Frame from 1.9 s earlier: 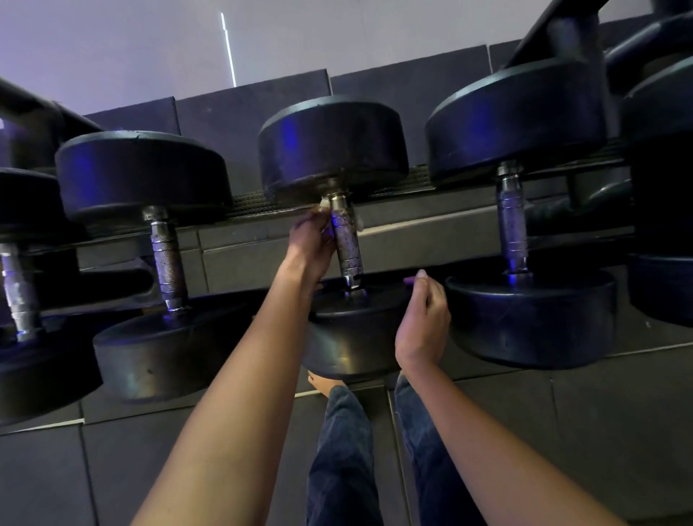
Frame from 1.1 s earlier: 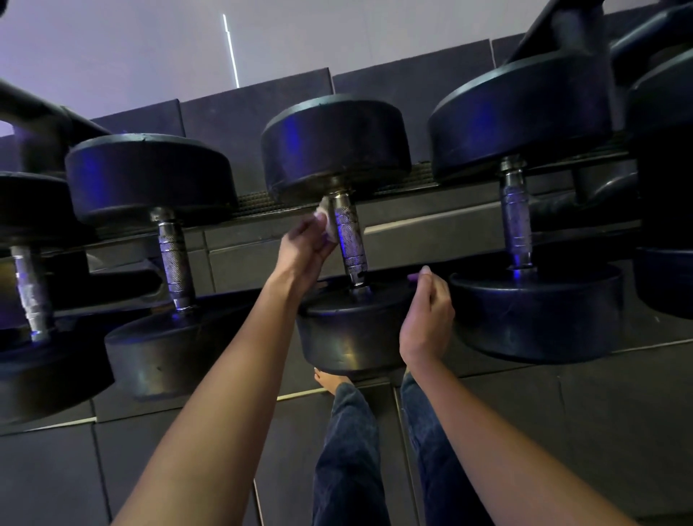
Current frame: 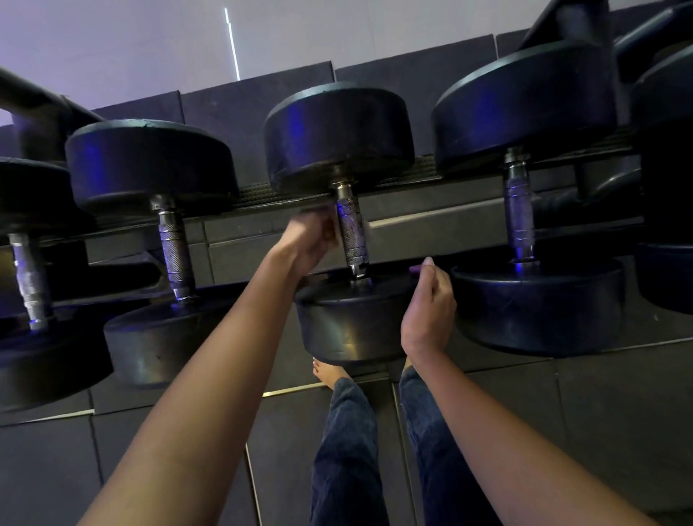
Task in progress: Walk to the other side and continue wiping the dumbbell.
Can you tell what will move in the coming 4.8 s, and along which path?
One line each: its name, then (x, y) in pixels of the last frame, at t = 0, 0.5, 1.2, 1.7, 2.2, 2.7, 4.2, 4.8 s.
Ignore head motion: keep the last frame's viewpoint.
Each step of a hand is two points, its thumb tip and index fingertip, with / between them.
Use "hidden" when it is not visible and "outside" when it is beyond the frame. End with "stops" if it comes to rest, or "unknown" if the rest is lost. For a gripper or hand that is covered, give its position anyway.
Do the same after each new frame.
white wet wipe: (337, 228) (361, 234) (358, 224) (356, 216) (341, 252) (335, 222) (557, 234) (535, 242)
left hand: (331, 213)/(342, 209) (364, 236)/(363, 223) (373, 253)/(365, 253) (349, 216)/(359, 212) (335, 240)/(348, 234) (331, 215)/(340, 207) (554, 216)/(535, 218) (532, 249)/(528, 253)
right hand: (431, 261)/(410, 270) (432, 263)/(411, 269) (432, 265)/(412, 269) (431, 263)/(410, 270) (433, 265)/(410, 270) (434, 264)/(413, 271) (667, 229)/(628, 247) (631, 246)/(577, 251)

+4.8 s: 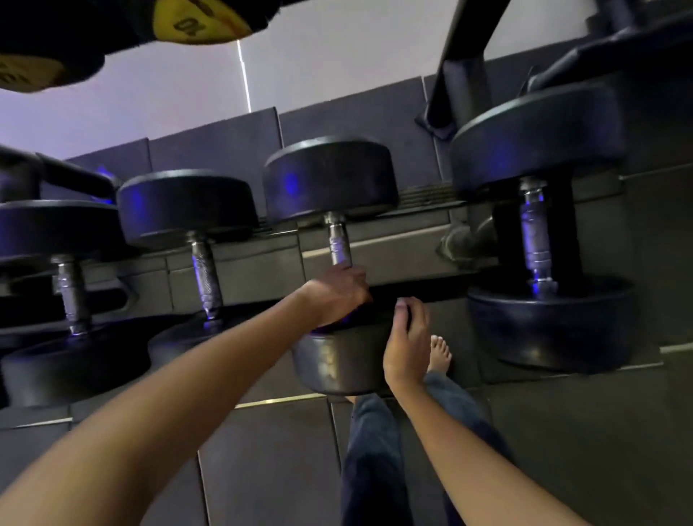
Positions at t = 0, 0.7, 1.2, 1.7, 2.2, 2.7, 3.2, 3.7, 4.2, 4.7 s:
white wet wipe: (335, 295) (336, 298) (332, 295) (327, 229) (330, 223) (335, 227) (330, 264) (351, 286) (352, 271) (354, 255)
left hand: (358, 296)/(364, 298) (335, 299)/(336, 296) (330, 302)/(338, 293) (330, 238)/(328, 229) (333, 238)/(336, 229) (344, 240)/(341, 230) (336, 268)/(330, 265) (356, 288)/(352, 286) (355, 285)/(348, 288) (348, 289)/(358, 274)

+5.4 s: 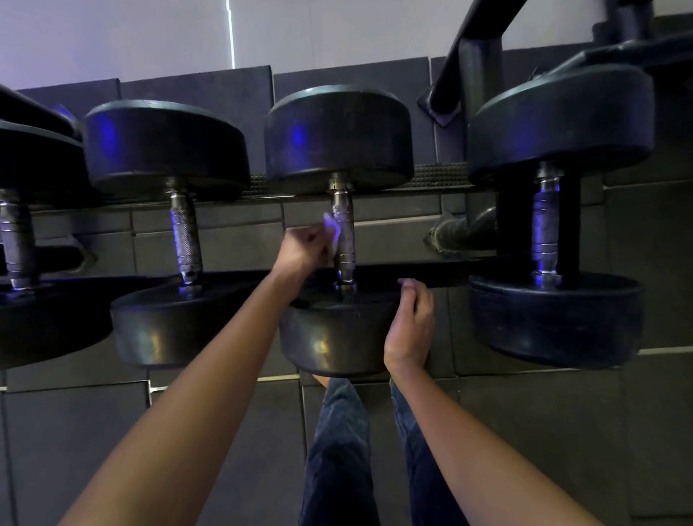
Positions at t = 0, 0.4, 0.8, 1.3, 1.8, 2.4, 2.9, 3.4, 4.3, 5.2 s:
white wet wipe: (332, 232) (334, 245) (344, 243) (361, 237) (354, 255) (333, 223) (365, 259) (567, 257) hidden (512, 265)
left hand: (335, 230)/(337, 238) (331, 233)/(348, 245) (348, 248)/(346, 246) (361, 241)/(353, 239) (348, 264)/(356, 254) (335, 220)/(338, 215) (363, 255)/(371, 254) (567, 252)/(584, 244) (566, 253)/(554, 256) (511, 268)/(513, 250)
right hand: (410, 288)/(395, 279) (410, 284)/(396, 281) (408, 284)/(395, 280) (409, 285)/(394, 280) (410, 287)/(396, 279) (411, 286)/(398, 281) (444, 291)/(423, 299) (622, 291)/(604, 280) (622, 287)/(593, 276) (624, 282)/(598, 281)

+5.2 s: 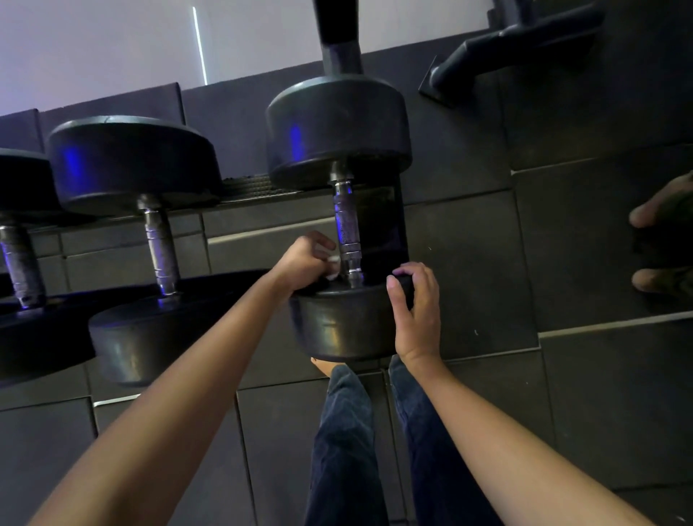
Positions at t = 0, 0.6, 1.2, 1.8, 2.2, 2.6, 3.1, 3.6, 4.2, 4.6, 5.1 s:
white wet wipe: (332, 266) (342, 189) (335, 190) (337, 187) (329, 213) (350, 221) (359, 220) (359, 217) (343, 245) (340, 228) (365, 222)
left hand: (332, 268)/(332, 251) (352, 192)/(348, 189) (336, 192)/(335, 191) (346, 193)/(348, 187) (334, 215)/(339, 220) (354, 225)/(349, 223) (359, 243)/(361, 247) (361, 218)/(359, 221) (353, 241)/(345, 239) (335, 224)/(345, 221) (364, 233)/(365, 222)

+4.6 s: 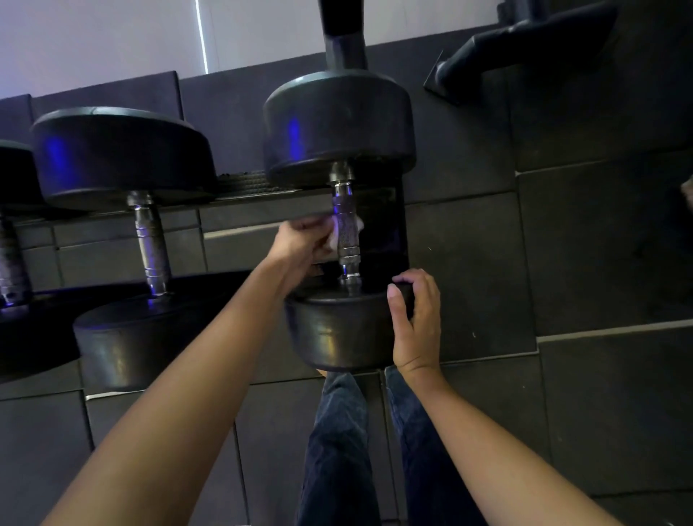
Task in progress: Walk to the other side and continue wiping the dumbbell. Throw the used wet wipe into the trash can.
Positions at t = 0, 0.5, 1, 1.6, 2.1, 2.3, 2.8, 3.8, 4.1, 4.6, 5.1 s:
white wet wipe: (339, 230) (364, 225) (361, 236) (194, 278) outside hidden hidden hidden outside outside outside
left hand: (334, 226)/(344, 223) (363, 236)/(365, 224) (359, 243)/(363, 231) (346, 273)/(352, 272) outside unknown
right hand: (393, 284)/(391, 283) (393, 283)/(391, 282) (393, 282)/(391, 281) (392, 282)/(394, 273) outside unknown

